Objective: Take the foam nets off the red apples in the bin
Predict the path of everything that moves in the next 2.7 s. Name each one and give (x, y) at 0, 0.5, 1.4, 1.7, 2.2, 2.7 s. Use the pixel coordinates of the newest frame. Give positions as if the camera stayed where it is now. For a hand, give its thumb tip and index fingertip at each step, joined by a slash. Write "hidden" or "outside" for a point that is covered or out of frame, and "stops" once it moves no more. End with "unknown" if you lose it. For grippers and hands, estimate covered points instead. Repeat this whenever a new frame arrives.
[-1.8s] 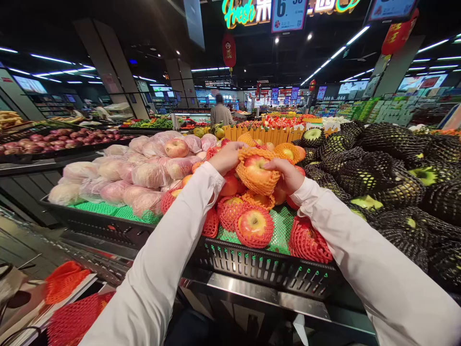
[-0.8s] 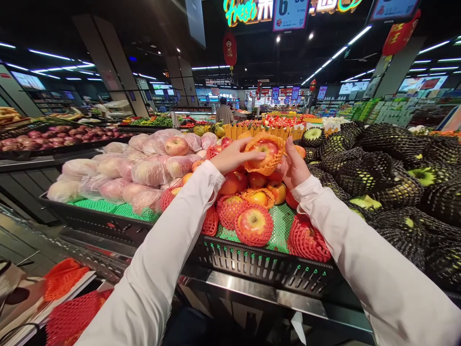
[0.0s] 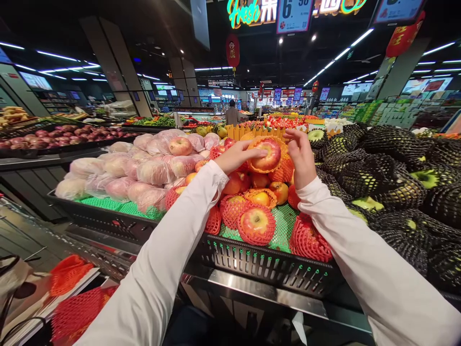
apple in orange foam net: (264, 155) (267, 161) (261, 172) (271, 167) (289, 206) (282, 211)
left hand: (268, 153)/(267, 151) (268, 144)/(269, 151) (256, 154)/(251, 157) (264, 148)/(256, 159) (262, 147)/(259, 158) (262, 148)/(260, 160)
right hand: (280, 146)/(282, 135) (263, 174)/(269, 140) (251, 186)/(251, 147) (260, 183)/(264, 154) (283, 221)/(276, 195) (288, 230)/(272, 202)

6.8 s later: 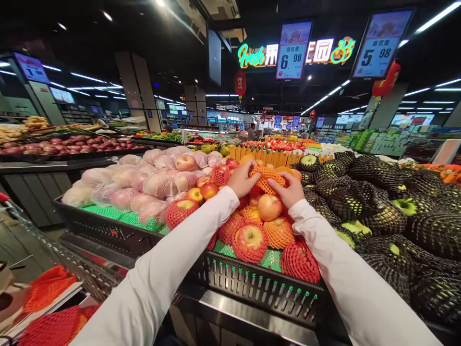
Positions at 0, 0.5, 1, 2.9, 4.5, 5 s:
orange foam net: (267, 179) (275, 175) (267, 182) (271, 202) (264, 210) (268, 209)
left hand: (259, 174)/(256, 172) (255, 179)/(258, 174) (257, 178)/(254, 176) (267, 197)/(258, 192) unknown
right hand: (269, 180)/(272, 178) (290, 180)/(290, 168) (268, 183)/(270, 191) (277, 188)/(280, 190) (264, 204)/(266, 205) (284, 212)/(269, 195)

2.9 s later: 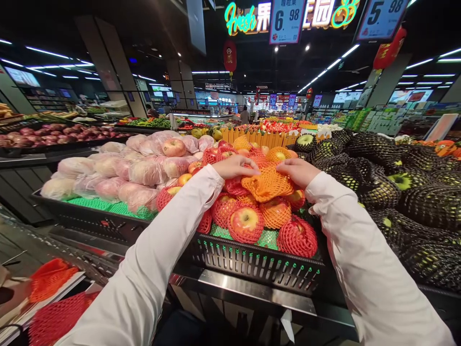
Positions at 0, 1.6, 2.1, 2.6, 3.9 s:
orange foam net: (267, 184) (260, 191) (264, 191) (262, 191) (271, 164)
red-yellow apple: (264, 190) (264, 190) (263, 194) (262, 193) (273, 165)
right hand: (273, 169)/(276, 171) (259, 185)/(261, 186) (280, 193)/(265, 176) (267, 183)/(267, 188) (273, 163)/(280, 154)

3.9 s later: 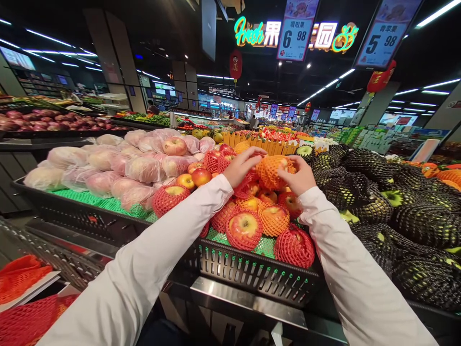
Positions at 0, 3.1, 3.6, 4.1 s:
red foam net: hidden (239, 179) (235, 186) (259, 177)
right hand: (274, 171)/(282, 162) (238, 195)/(240, 171) (240, 201)/(231, 184) (259, 173)/(268, 173)

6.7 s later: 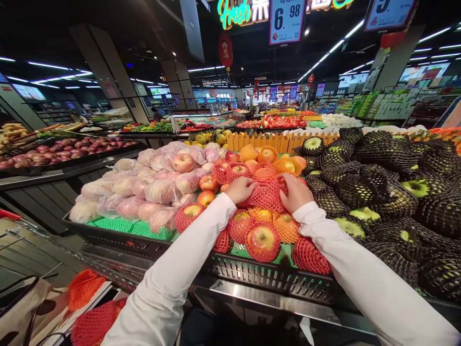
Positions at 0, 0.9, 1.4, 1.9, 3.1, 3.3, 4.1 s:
red foam net: (267, 195) (267, 199) (268, 198) (279, 188) (263, 181) (211, 147) (230, 158)
red apple: hidden (267, 200) (268, 198) (280, 183) (263, 179) (211, 145) (230, 156)
left hand: (255, 184)/(249, 192) (264, 184)/(260, 187) (266, 183)/(262, 184) (268, 195)/(268, 180) (266, 196)/(265, 164) (227, 156)/(196, 145) (232, 160)/(225, 156)
right hand: (283, 190)/(278, 180) (268, 189)/(271, 193) (267, 198)/(275, 190) unknown

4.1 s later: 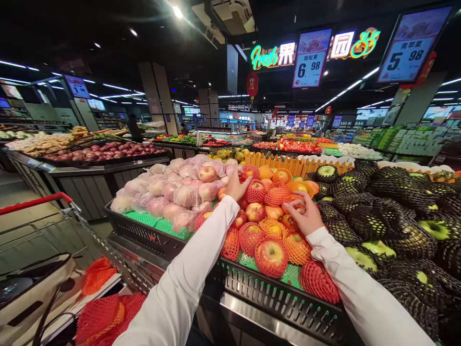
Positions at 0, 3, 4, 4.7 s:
right hand: (284, 204)/(292, 195) (311, 193)/(310, 192) (297, 200)/(302, 196) (300, 198)/(306, 194)

